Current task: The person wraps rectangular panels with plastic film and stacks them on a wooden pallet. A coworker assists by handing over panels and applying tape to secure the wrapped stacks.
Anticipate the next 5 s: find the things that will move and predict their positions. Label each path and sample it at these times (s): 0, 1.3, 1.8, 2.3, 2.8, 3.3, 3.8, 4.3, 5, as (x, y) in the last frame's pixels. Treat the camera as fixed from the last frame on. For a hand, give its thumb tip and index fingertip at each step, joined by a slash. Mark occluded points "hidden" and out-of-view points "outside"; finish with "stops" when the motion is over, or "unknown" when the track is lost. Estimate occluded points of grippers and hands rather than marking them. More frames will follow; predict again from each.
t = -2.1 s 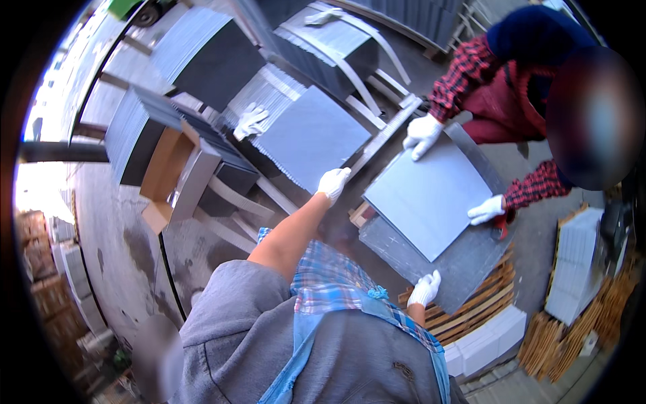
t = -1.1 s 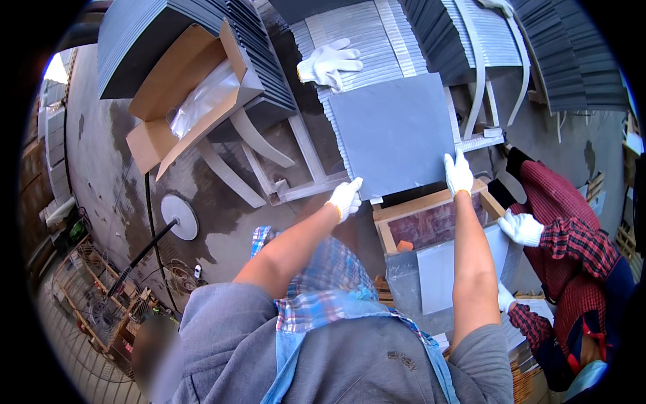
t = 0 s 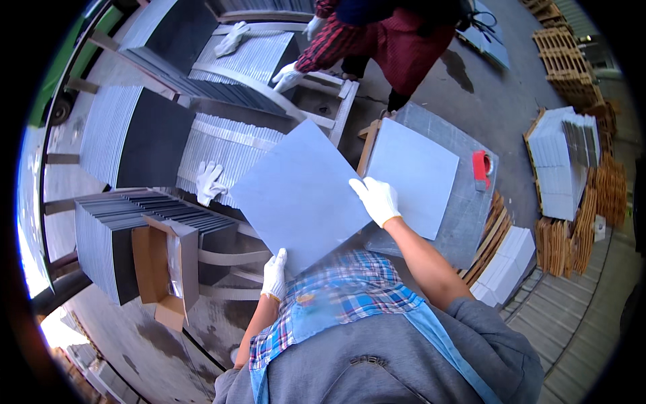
grey square panel: (302, 198) (409, 182) stops
clear plastic film sheet: hidden hidden hidden hidden (182, 254) (184, 251) (161, 263) (252, 224) (381, 200)
left hand: (283, 249)/(290, 251) (377, 198)/(365, 202) (313, 264)/(307, 267) (196, 289)/(195, 293) (173, 266)/(170, 265) (171, 255)/(173, 255) (161, 275)/(165, 277) (263, 258)/(258, 264) (375, 218)/(366, 201)
right hand: (353, 183)/(364, 194) (448, 201)/(451, 205) (398, 229)/(401, 210) (386, 228)/(386, 209) (372, 251)/(371, 235) (348, 253)/(350, 238) (318, 248)/(321, 237) (250, 208)/(256, 192) (416, 199)/(416, 189)

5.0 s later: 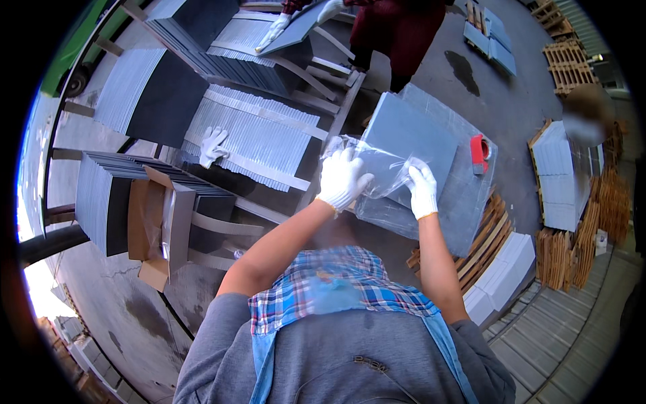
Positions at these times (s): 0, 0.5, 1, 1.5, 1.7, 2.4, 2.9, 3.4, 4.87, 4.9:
clear plastic film sheet: (376, 168) (407, 174) (406, 157) (439, 119) (425, 136) (409, 144) (404, 150) (406, 150) hidden hidden
left hand: (367, 180)/(359, 163) (383, 180)/(384, 164) (392, 136)/(390, 133) (416, 141)/(420, 137) (400, 160)/(401, 154) (420, 176)/(421, 166) (411, 190)/(412, 158) (412, 195)/(413, 157) (326, 189)/(311, 183) (319, 187)/(305, 184)
right hand: (411, 169)/(411, 160) (447, 165)/(452, 154) (430, 143)/(430, 140) (448, 166)/(451, 161) (428, 182)/(431, 178) (410, 193)/(412, 191) (411, 201)/(414, 199) (419, 199)/(429, 183) (425, 220)/(440, 208) (425, 219)/(441, 207)

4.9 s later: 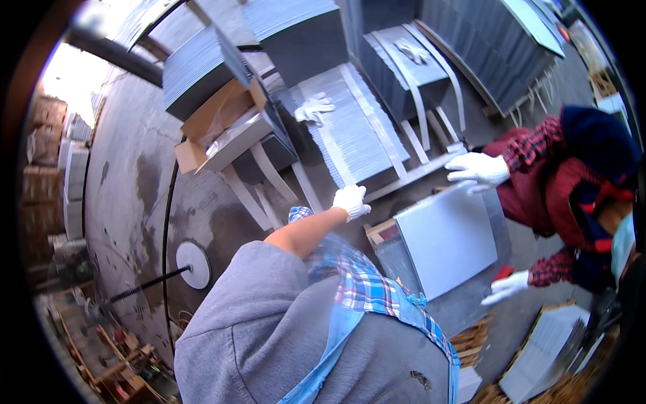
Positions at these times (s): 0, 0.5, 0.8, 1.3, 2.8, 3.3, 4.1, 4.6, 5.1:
clear plastic film sheet: hidden (220, 135) (233, 130) (229, 132) (438, 192) (454, 236) (455, 233) (445, 231) (452, 233)
left hand: (368, 208)/(360, 196) (244, 119)/(234, 117) (228, 124)/(210, 117) (229, 122)/(229, 125) (407, 225)/(408, 221) (435, 244)/(439, 240) (419, 253)/(420, 249) (398, 258)/(397, 253) (422, 249)/(445, 234)
right hand: (423, 297)/(441, 298) (398, 250)/(414, 241) (389, 246)/(401, 238) (378, 235)/(383, 232) (457, 218)/(454, 215) (460, 269)/(454, 265) (462, 254)/(469, 249) (434, 257)/(458, 243) (422, 273)/(450, 253)

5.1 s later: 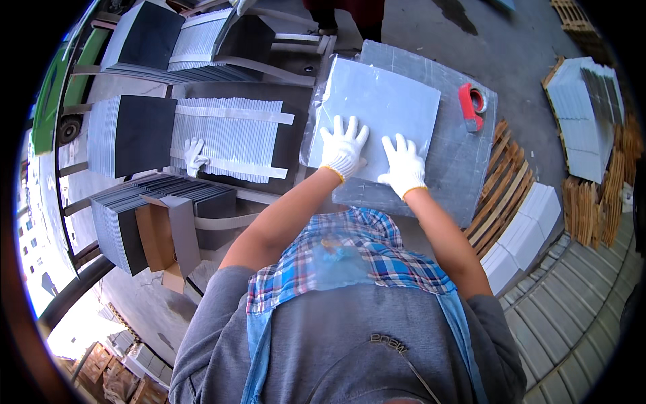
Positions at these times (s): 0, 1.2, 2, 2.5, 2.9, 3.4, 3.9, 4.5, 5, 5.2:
left hand: (361, 159)/(365, 127) (361, 171)/(363, 125) (358, 171)/(360, 126) (359, 170)/(361, 126) (357, 169)/(360, 125) (357, 169)/(361, 125) (349, 152)/(351, 105) (343, 139)/(346, 95) (336, 142)/(328, 99) (331, 155)/(317, 115)
right hand: (384, 177)/(387, 137) (393, 195)/(404, 162) (390, 195)/(400, 162) (387, 194)/(399, 164) (387, 187)/(399, 159) (388, 185)/(399, 158) (388, 194)/(399, 163) (390, 194)/(400, 163) (391, 193)/(401, 165) (393, 194)/(402, 170)

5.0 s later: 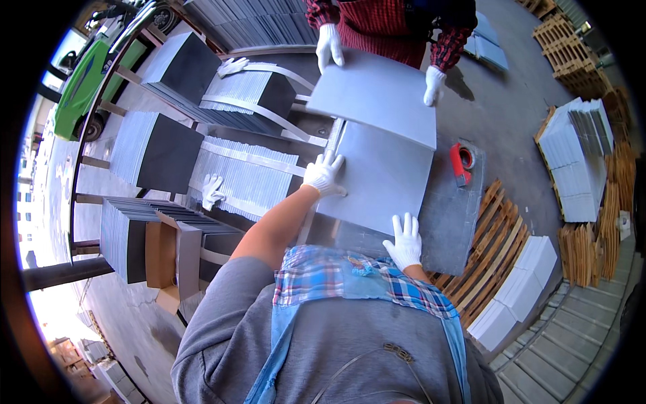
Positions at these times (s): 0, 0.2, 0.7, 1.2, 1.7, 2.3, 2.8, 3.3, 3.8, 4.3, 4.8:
stack of grey panels: (376, 182) (376, 182) (376, 182) (379, 179) (381, 181) (445, 201) (449, 213) (441, 202) (449, 195) (463, 213) (473, 215)
left hand: (342, 193)/(339, 155) (338, 204)/(329, 169) (301, 196)/(306, 198) (335, 187)/(334, 188) (347, 188)/(343, 192) (451, 225)/(432, 194) (453, 218)/(470, 216) (441, 220)/(461, 220) (456, 229)/(457, 227) (446, 224)/(470, 231) (443, 229)/(464, 230)
right hand: (388, 242)/(398, 217) (389, 244)/(398, 222) (409, 248)/(422, 239) (393, 237)/(418, 227) (366, 239)/(394, 222) (421, 227)/(454, 224) (432, 230)/(465, 230) (461, 252)/(451, 235) (463, 254)/(456, 239) (455, 249)/(453, 233) (439, 256)/(473, 243)

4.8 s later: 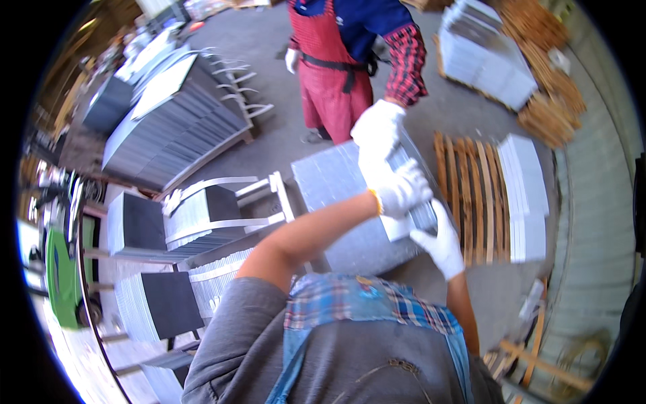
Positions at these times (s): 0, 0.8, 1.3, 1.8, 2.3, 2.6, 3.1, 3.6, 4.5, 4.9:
stack of grey panels: (400, 187) (385, 174) (383, 175) (384, 174) stops
left hand: (404, 211)/(420, 199) (413, 205)/(426, 189) (410, 203)/(425, 188) (411, 205)/(428, 188) (414, 204)/(427, 191) (416, 204)/(431, 189) (414, 203)/(427, 189) (411, 204)/(425, 192) (405, 208)/(424, 193) (404, 209)/(424, 192)
right hand: (414, 233)/(434, 201) (405, 215)/(431, 201) (401, 213)/(430, 198) (407, 213)/(432, 196) (410, 214)/(434, 197) (412, 215)/(435, 197) (409, 214)/(434, 196) (407, 214)/(433, 200) (403, 216)/(430, 203) (402, 215)/(430, 201)

